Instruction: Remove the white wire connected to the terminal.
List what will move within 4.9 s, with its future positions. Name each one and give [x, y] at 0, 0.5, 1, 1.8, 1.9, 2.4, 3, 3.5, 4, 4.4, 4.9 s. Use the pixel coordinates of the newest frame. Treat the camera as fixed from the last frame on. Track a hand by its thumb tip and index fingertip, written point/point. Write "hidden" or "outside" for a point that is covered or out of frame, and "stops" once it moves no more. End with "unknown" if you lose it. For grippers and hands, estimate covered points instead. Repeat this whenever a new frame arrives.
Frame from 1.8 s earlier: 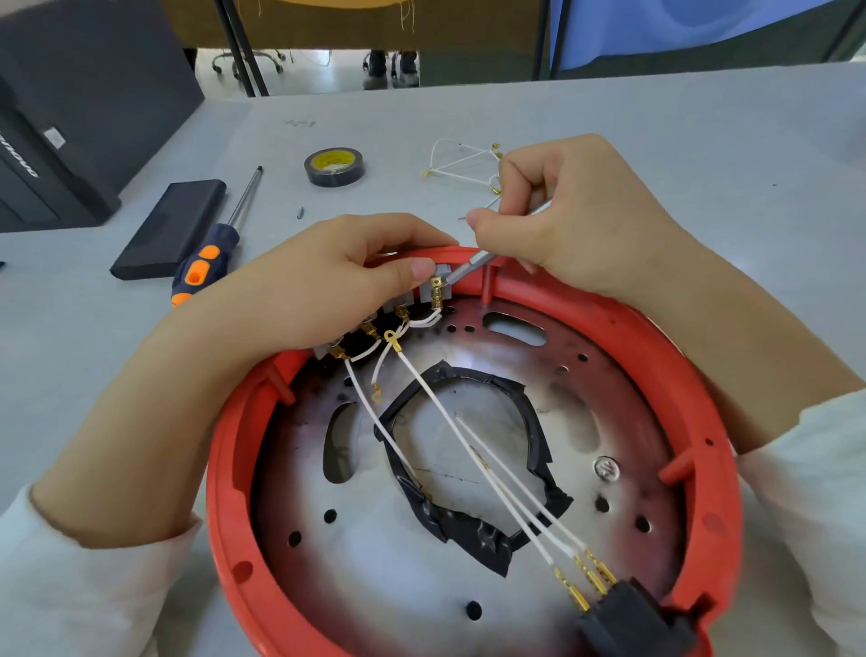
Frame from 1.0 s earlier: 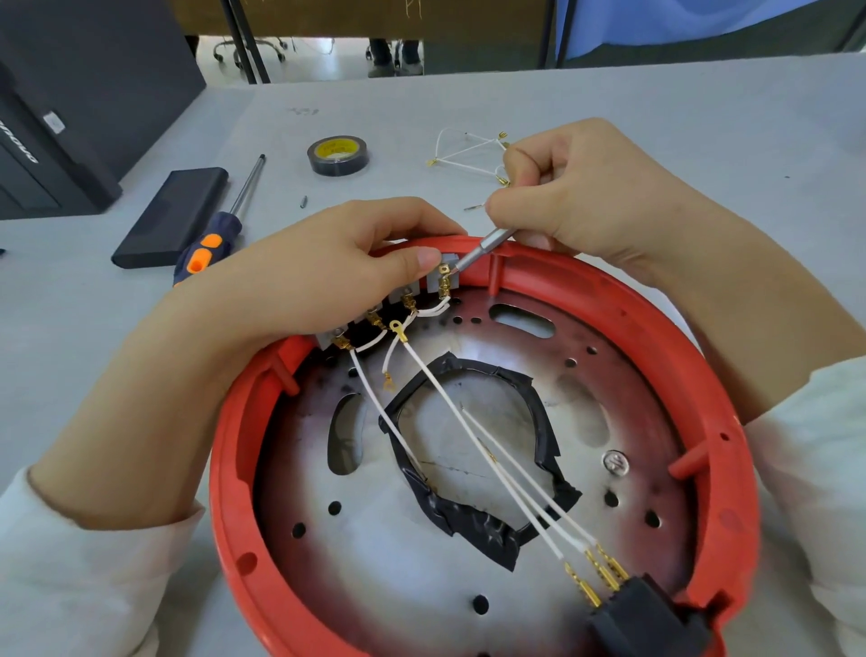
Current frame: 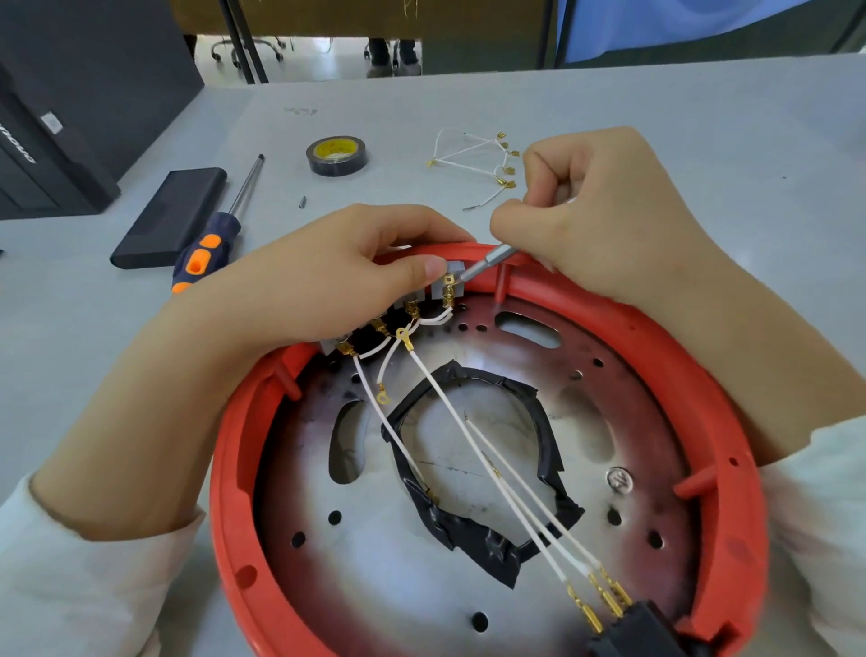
slim silver screwdriver: [520, 241] [522, 239] [522, 241] [507, 245] [513, 242] [542, 212] [494, 361] [478, 359] [522, 278] [588, 149] [524, 164]
short white wire with brass terminal: [402, 337] [402, 337] [402, 337] [410, 416] [450, 453] [450, 453] [450, 453] [445, 460] [471, 407] [516, 181] [463, 207]
right hand: [500, 218]/[546, 228] [501, 214]/[548, 225] [502, 212]/[551, 228] [488, 221]/[537, 218] [494, 217]/[541, 220] [526, 178]/[492, 201] [469, 423]/[451, 422] [470, 429]/[479, 427] [527, 370]/[536, 372] [535, 195]/[536, 202] [494, 201]/[488, 209]

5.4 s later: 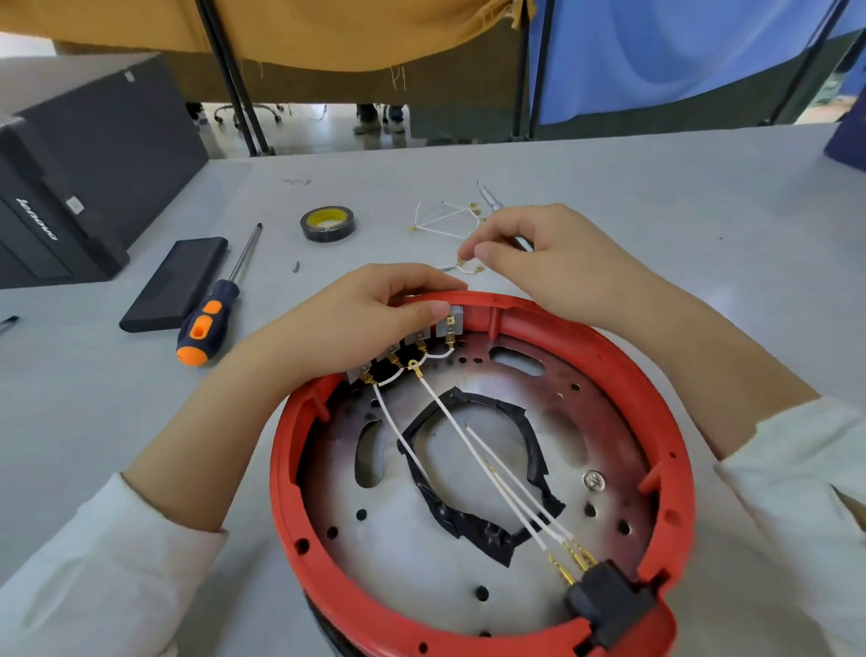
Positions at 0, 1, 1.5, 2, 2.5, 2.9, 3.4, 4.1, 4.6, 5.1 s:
slim silver screwdriver: [507, 221] [479, 298] [467, 331] [459, 342] [457, 342] [456, 340] [445, 338] [444, 338] [427, 322] [413, 322]
round cooker base with red rim: [482, 477] [501, 482] [505, 507] [518, 508] [513, 508] [513, 509] [519, 508] [513, 507] stops
left hand: [451, 304]/[476, 289] [420, 299]/[445, 290] [425, 300]/[457, 301] [421, 302]/[456, 301] [423, 302]/[459, 303] [427, 299]/[462, 308] [427, 299]/[459, 311] [427, 298]/[454, 314] [414, 308]/[432, 328] [400, 305]/[430, 315]
right hand: [476, 245]/[453, 258] [473, 309]/[470, 296] [445, 341]/[445, 341] [447, 356]/[441, 352] [440, 358]/[431, 350] [434, 351]/[436, 346] [414, 353]/[429, 347] [418, 351]/[427, 343] [398, 333]/[434, 326] [390, 326]/[431, 311]

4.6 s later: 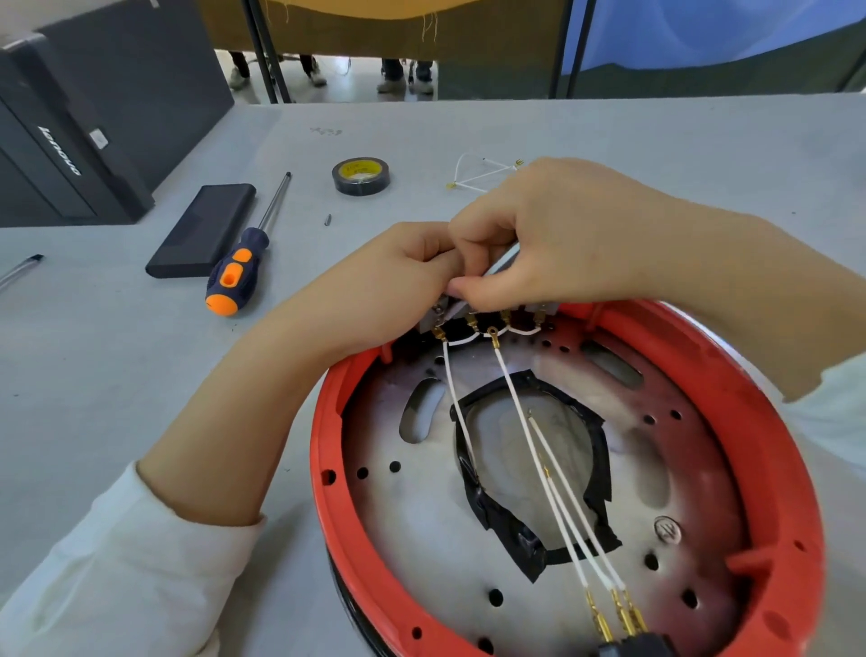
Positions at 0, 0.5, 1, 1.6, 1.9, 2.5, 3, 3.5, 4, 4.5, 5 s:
slim silver screwdriver: [484, 279] [469, 277] [516, 280] [537, 274] [525, 278] [519, 284] [518, 289] [505, 287] [476, 274] [510, 261] [508, 271]
round cooker base with red rim: [564, 481] [563, 479] [556, 483] [568, 488] [569, 487] [571, 488] [572, 488] [573, 488] [577, 488] stops
left hand: [465, 264]/[483, 288] [449, 261]/[487, 272] [472, 267]/[492, 275] [488, 263]/[534, 267] [488, 261]/[531, 273] [488, 260]/[531, 270] [490, 258]/[530, 268] [481, 272]/[500, 302] [472, 269]/[502, 298] [488, 255]/[519, 274] [477, 263]/[504, 283]
right hand: [452, 289]/[492, 284] [442, 282]/[492, 266] [487, 282]/[502, 278] [499, 268]/[529, 280] [491, 273]/[509, 282] [485, 280]/[507, 293] [483, 286]/[511, 298] [435, 245]/[505, 288] [425, 199]/[453, 251] [457, 230]/[507, 248] [459, 240]/[522, 260]

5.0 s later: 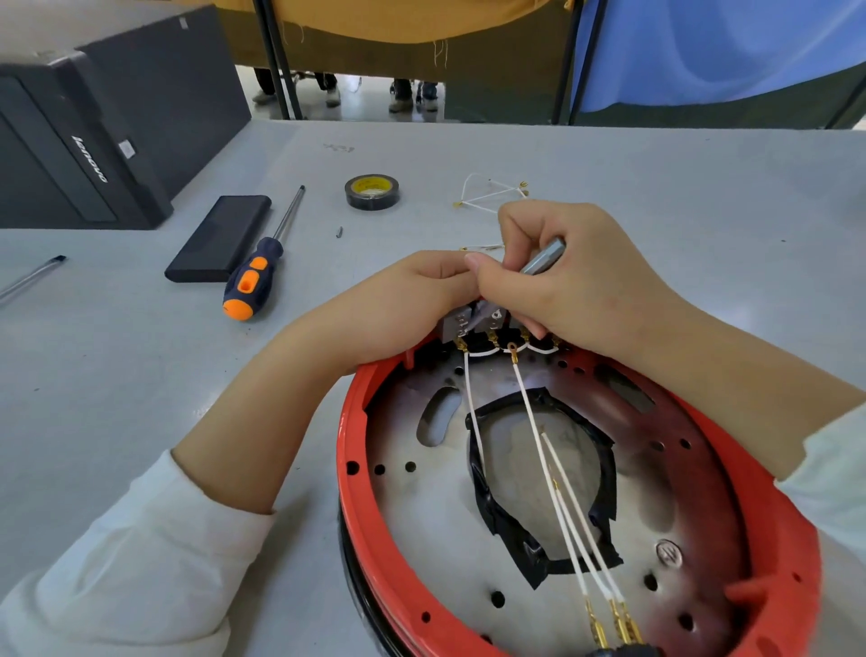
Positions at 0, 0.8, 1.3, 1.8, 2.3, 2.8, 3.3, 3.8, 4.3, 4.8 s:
slim silver screwdriver: [513, 287] [499, 275] [504, 272] [520, 275] [512, 278] [508, 294] [506, 280] [524, 301] [513, 305] [514, 316]
left hand: [483, 278]/[508, 299] [473, 283]/[514, 298] [491, 275]/[526, 292] [494, 274]/[531, 284] [498, 271]/[536, 285] [494, 274]/[519, 308] [491, 274]/[516, 309] [500, 273]/[540, 279] [497, 274]/[537, 287] [489, 285]/[538, 308]
right hand: [468, 257]/[527, 277] [475, 261]/[512, 261] [465, 234]/[516, 258] [483, 227]/[535, 259] [482, 233]/[531, 263] [470, 247]/[531, 275] [468, 237]/[511, 274] [492, 301]/[508, 306] [485, 307]/[499, 313] [470, 325]/[457, 318]

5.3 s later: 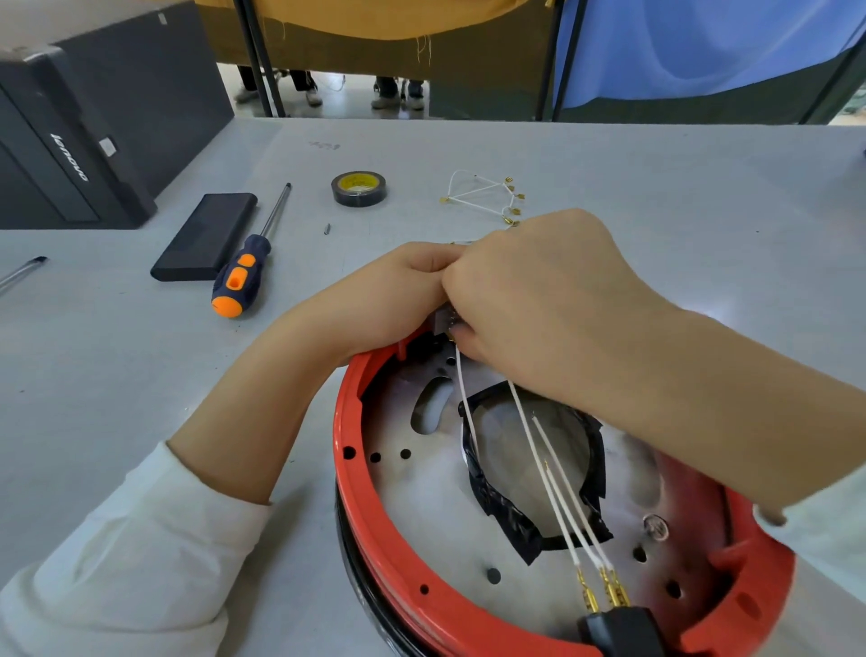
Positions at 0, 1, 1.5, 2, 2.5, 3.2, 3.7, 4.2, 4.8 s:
slim silver screwdriver: hidden hidden [505, 322] [532, 301] [528, 309] [525, 347] [520, 357] [505, 340] [532, 355]
left hand: [461, 288]/[522, 298] [483, 267]/[526, 269] [486, 265]/[527, 265] [490, 266]/[537, 267] [489, 266]/[528, 272] [488, 268]/[522, 264] stops
right hand: [457, 347]/[468, 330] [464, 305]/[470, 320] [471, 308]/[472, 318] [507, 308]/[496, 307] [499, 323]/[491, 319] [485, 348]/[448, 331] [462, 368]/[461, 348] [482, 360]/[473, 360] [507, 354]/[503, 336]

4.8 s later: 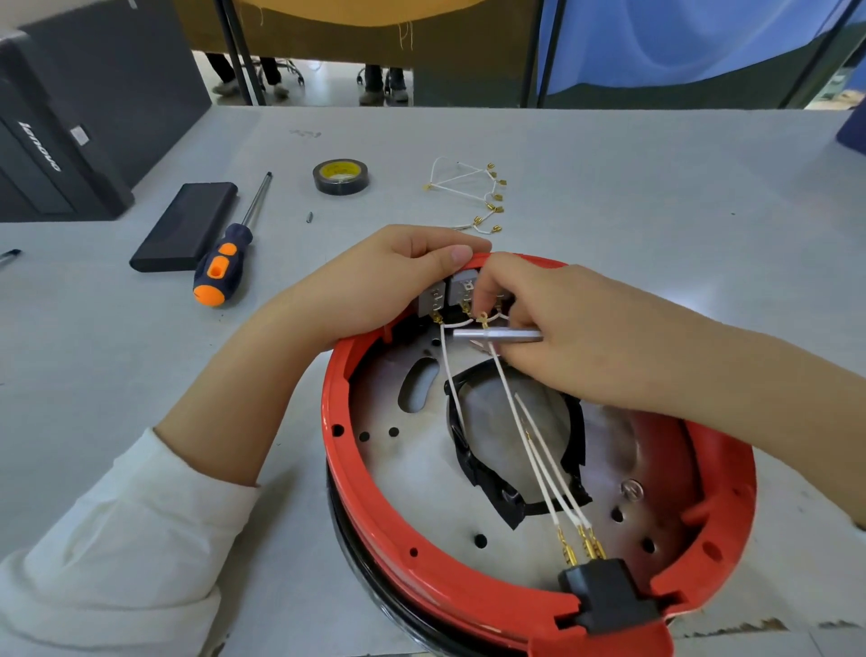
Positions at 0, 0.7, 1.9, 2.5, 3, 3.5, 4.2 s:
slim silver screwdriver: [511, 335] [512, 338] [558, 236] [545, 256] [518, 293] [502, 303] [501, 302]
left hand: [470, 252]/[499, 245] [473, 244]/[497, 224] [484, 230]/[492, 210] [478, 266]/[511, 191] [459, 217]/[478, 226] [465, 236]/[490, 265] [464, 239]/[482, 270]
right hand: [488, 334]/[483, 316] [486, 337]/[489, 337] [523, 232]/[515, 232] [515, 248]/[502, 263] [503, 280]/[494, 286] [477, 294]/[492, 298] [472, 290]/[485, 299]

